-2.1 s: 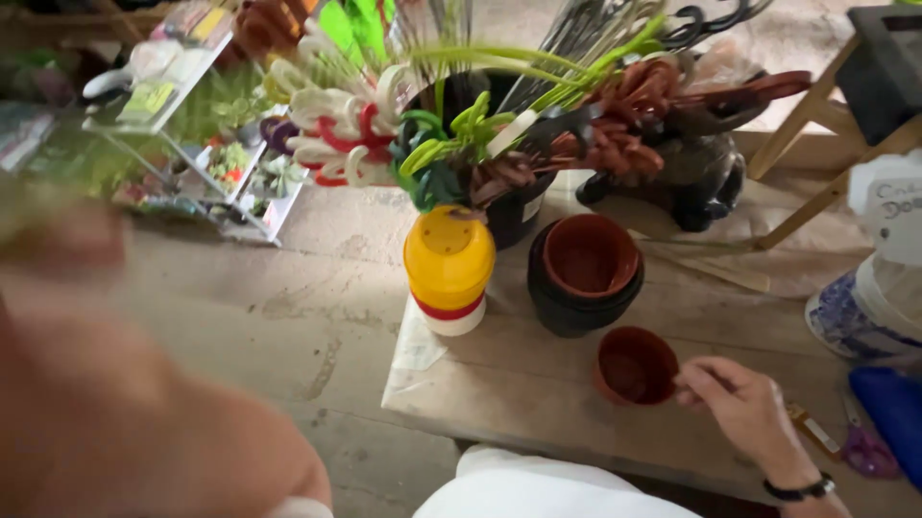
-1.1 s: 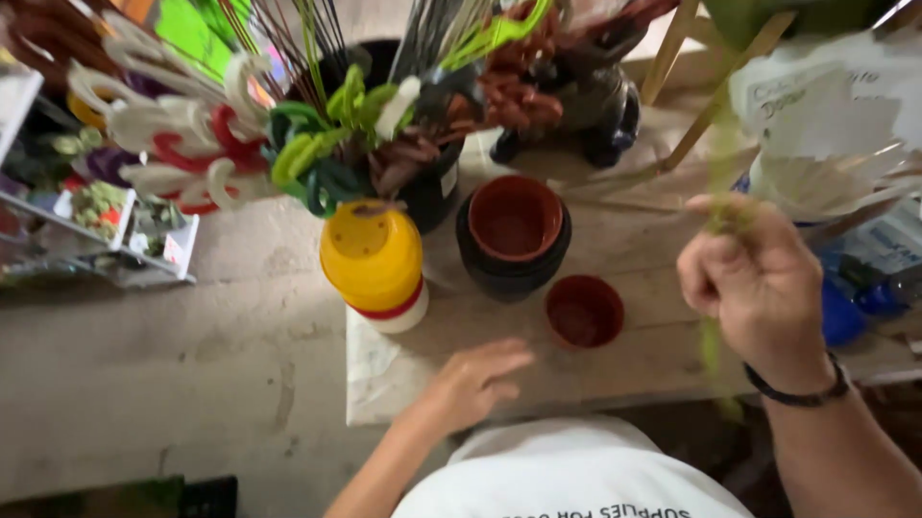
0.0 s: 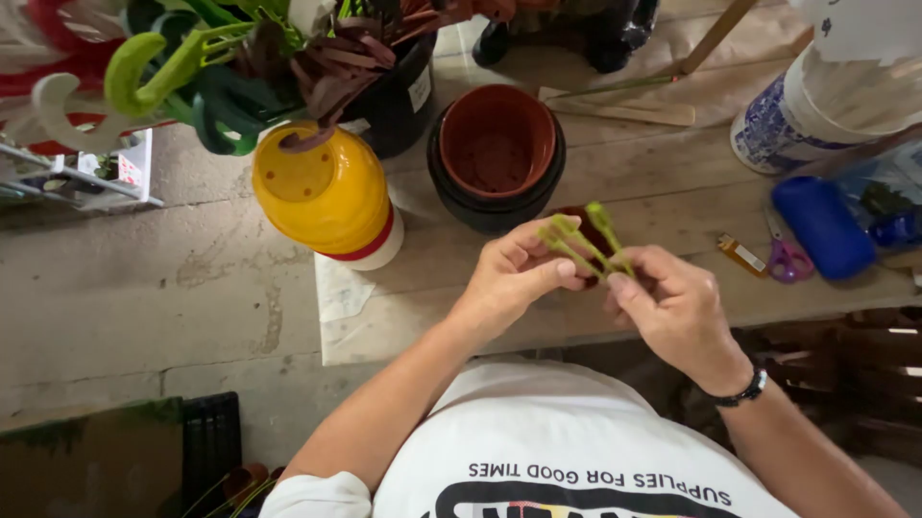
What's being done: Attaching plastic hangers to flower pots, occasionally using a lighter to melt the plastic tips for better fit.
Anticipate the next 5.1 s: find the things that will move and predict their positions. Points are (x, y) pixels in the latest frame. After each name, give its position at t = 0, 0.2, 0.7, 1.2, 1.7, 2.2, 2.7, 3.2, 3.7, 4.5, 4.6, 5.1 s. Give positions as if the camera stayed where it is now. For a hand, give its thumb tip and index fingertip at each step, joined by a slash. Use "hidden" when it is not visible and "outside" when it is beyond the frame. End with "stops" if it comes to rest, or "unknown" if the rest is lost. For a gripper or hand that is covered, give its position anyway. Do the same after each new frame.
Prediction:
small terracotta plastic pot: (579, 245) (579, 245) (598, 260) (549, 297) (464, 304) (435, 299) (427, 293) (439, 305) (437, 311) (469, 336) stops
lime green three-strand plastic hanger: (605, 262) (646, 258) (667, 313) (693, 303) (635, 275) (596, 255) (591, 276) (598, 279) (677, 307) (681, 306) (679, 306) (718, 314)
left hand: (576, 267)/(578, 227) (540, 259)/(529, 231) (559, 266)/(543, 232) (507, 341)/(504, 208) (419, 352)/(399, 209) (396, 342)/(367, 201) (387, 333)/(357, 198) (399, 333)/(368, 200) (393, 336)/(375, 211) (461, 358)/(433, 263) (457, 352)/(437, 258) (454, 336)/(454, 263)
right hand: (612, 276)/(608, 266) (641, 264)/(646, 259) (621, 261)/(637, 282) (675, 272)/(640, 296) (621, 299)/(618, 301) (580, 286)/(551, 230) (564, 284)/(552, 252) (582, 279)/(556, 246) (602, 264)/(565, 251) (640, 287)/(594, 284) (638, 288)/(594, 282) (618, 291)/(577, 291)

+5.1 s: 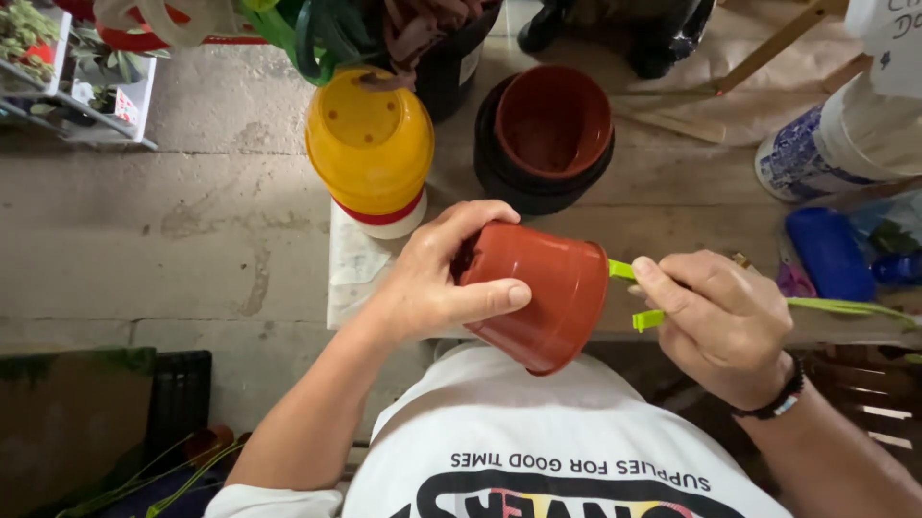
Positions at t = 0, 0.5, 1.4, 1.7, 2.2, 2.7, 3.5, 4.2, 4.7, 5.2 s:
small terracotta plastic pot: (536, 295) (540, 292) (537, 287) (533, 288) (553, 298) (559, 285) (533, 275) (567, 296) (608, 266) (605, 279)
lime green three-strand plastic hanger: (785, 302) (734, 299) (785, 297) (781, 290) (714, 299) (813, 302) (679, 225) outside (793, 117) (758, 83)
left hand: (520, 293)/(517, 225) (522, 283)/(520, 230) (524, 280)/(524, 227) (524, 278)/(523, 230) (537, 285)/(533, 230) (533, 269)/(532, 210) (482, 241)/(508, 201) (518, 260)/(543, 229) (604, 286)/(572, 214) (578, 259)/(577, 213)
right hand: (678, 273)/(639, 268) (677, 274)/(644, 266) (659, 274)/(637, 266) (650, 273)/(630, 268) (667, 276)/(636, 262) (700, 273)/(658, 260) (689, 306)/(733, 272) (829, 178)/(801, 184) (628, 197)/(634, 191) (669, 200)/(671, 204)

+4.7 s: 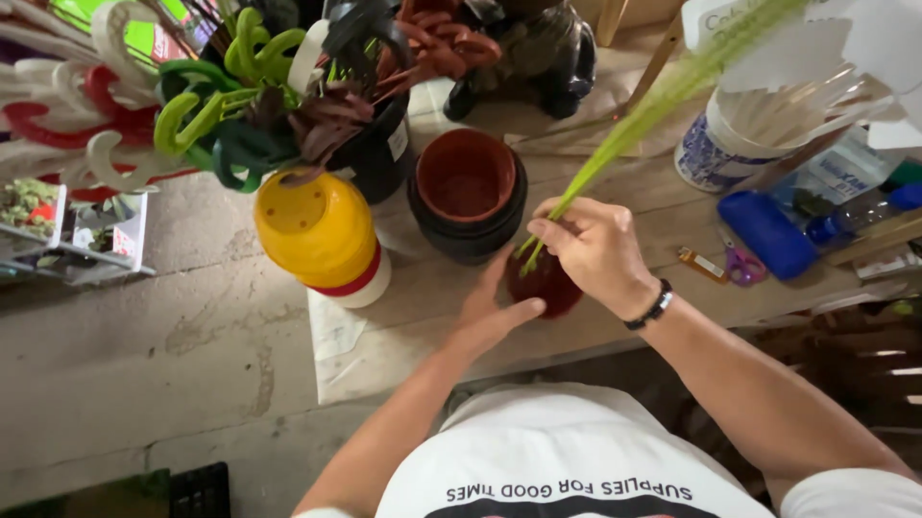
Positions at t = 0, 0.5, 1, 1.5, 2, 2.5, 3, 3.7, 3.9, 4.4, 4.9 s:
small terracotta plastic pot: (543, 283) (558, 297) (562, 288) (569, 294) (566, 284) (556, 275) (572, 271) (594, 264) stops
lime green three-strand plastic hanger: (634, 129) (608, 109) (598, 118) (574, 134) (580, 155) (563, 163) (552, 162) (611, 155) (609, 156) (581, 154) (561, 151)
left hand: (545, 302)/(510, 246) (532, 285)/(523, 244) (580, 188)/(585, 166) (579, 192)/(577, 169) (543, 201)/(553, 175) (515, 191)/(526, 174) (538, 272)/(543, 261) (558, 273)/(563, 270) (563, 276)/(567, 271) stops
right hand: (532, 221)/(535, 215) (572, 215)/(576, 218) (572, 229)/(567, 229) (556, 233)/(568, 236) (561, 231)/(568, 228) (546, 237)/(555, 233) (555, 230)/(562, 219) (641, 242)/(646, 240) (639, 231)/(643, 237) (634, 223)/(633, 222) (622, 221)/(621, 217)

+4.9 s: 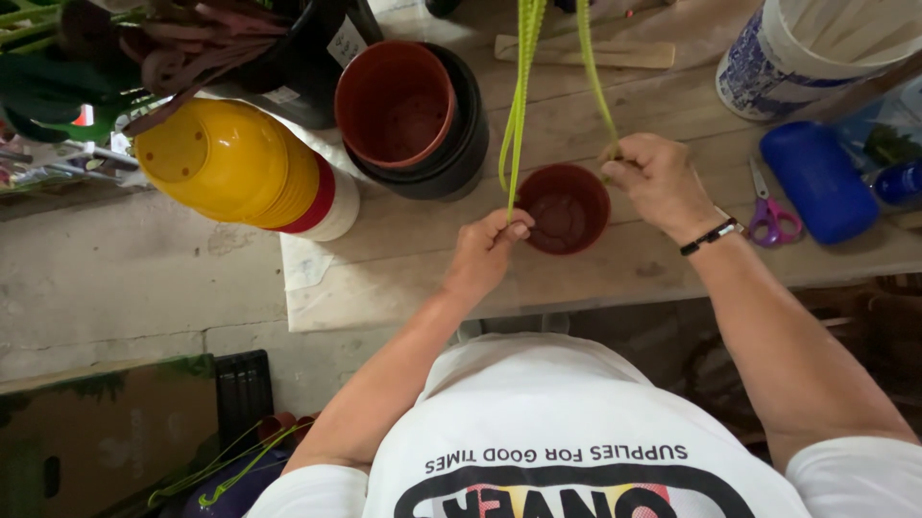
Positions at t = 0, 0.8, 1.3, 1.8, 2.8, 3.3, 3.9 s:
lime green three-strand plastic hanger: (530, 65) (610, 96) (608, 95) (600, 156) (466, 60) (492, 65) (539, 74)
left hand: (524, 226)/(532, 220) (531, 223)/(538, 220) (530, 218)/(537, 216) (530, 206)/(535, 201) (529, 216)/(536, 218) stops
right hand: (603, 161)/(604, 157) (599, 178)/(595, 169) (614, 166)/(603, 159) (607, 179)/(602, 177) (616, 173)/(618, 162) (613, 177)/(617, 164) (607, 165)/(615, 158)

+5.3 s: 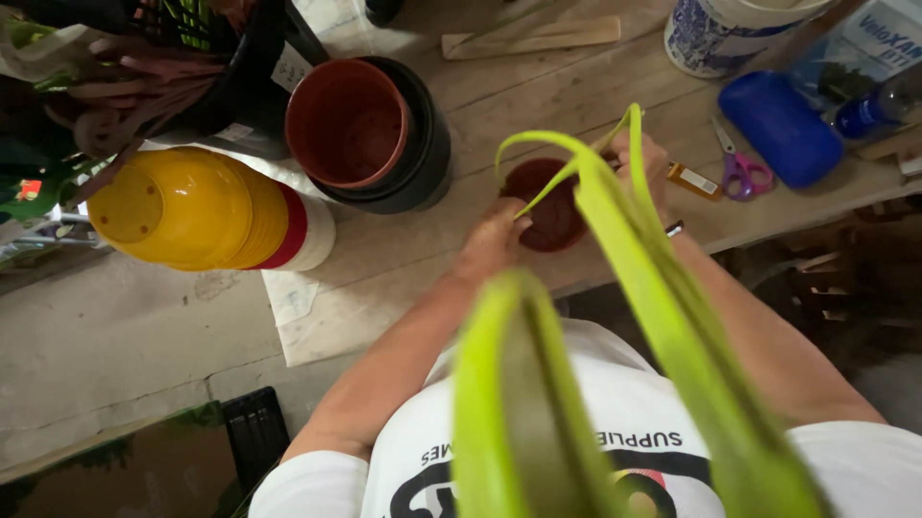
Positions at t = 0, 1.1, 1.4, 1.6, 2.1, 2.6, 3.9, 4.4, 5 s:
small terracotta plastic pot: (545, 206) (554, 206) (553, 210) (546, 213) (539, 206) (529, 209) (451, 312) (136, 452) (90, 483)
lime green three-strand plastic hanger: (598, 187) (627, 63) (622, 70) (639, 81) (502, 63) (511, 80) (551, 94) (459, 122) (431, 128)
left hand: (531, 218)/(530, 214) (533, 221)/(529, 218) (538, 225)/(534, 223) (535, 223)/(531, 223) (528, 215)/(533, 218) (544, 218)/(548, 205) (505, 253)/(498, 255) (419, 308)/(414, 302) (408, 311)/(392, 321)
right hand: (598, 152)/(600, 151) (580, 162)/(588, 154) (576, 165)/(585, 173) (571, 160)/(578, 172) (584, 175)/(595, 160) (540, 244)/(532, 237) (550, 233)/(545, 219) (499, 277)/(503, 260) (481, 278)/(497, 261)

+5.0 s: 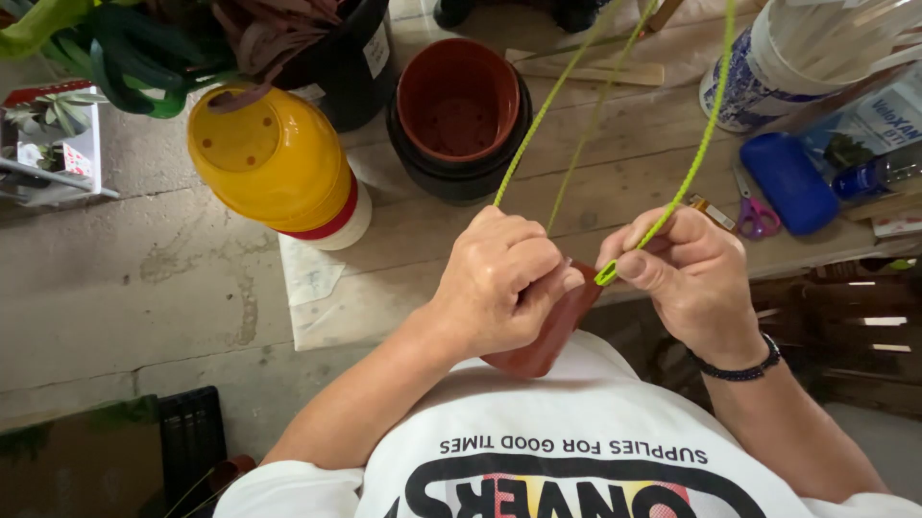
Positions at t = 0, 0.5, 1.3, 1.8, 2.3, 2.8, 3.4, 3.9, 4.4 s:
small terracotta plastic pot: (549, 324) (553, 326) (561, 341) (576, 299) (572, 293) (578, 288) (598, 270) (584, 266) (562, 260)
lime green three-strand plastic hanger: (619, 108) (633, 118) (648, 122) (663, 119) (722, 104) (727, 107) (758, 106) (766, 108) (672, 66)
left hand: (575, 271)/(543, 283) (576, 259)/(539, 285) (596, 278)/(563, 297) (598, 324)/(541, 342) (613, 360)/(558, 368) (618, 360)/(560, 363) (601, 329)/(592, 312) (553, 243)/(553, 232) (514, 230)/(518, 220)
right hand: (616, 256)/(628, 244) (626, 275)/(639, 265) (614, 285)/(626, 277) (647, 237)/(635, 239) (583, 218)/(583, 236) (599, 209)/(591, 223) (627, 193)/(618, 207) (631, 186)/(629, 194) (616, 194)/(614, 198)

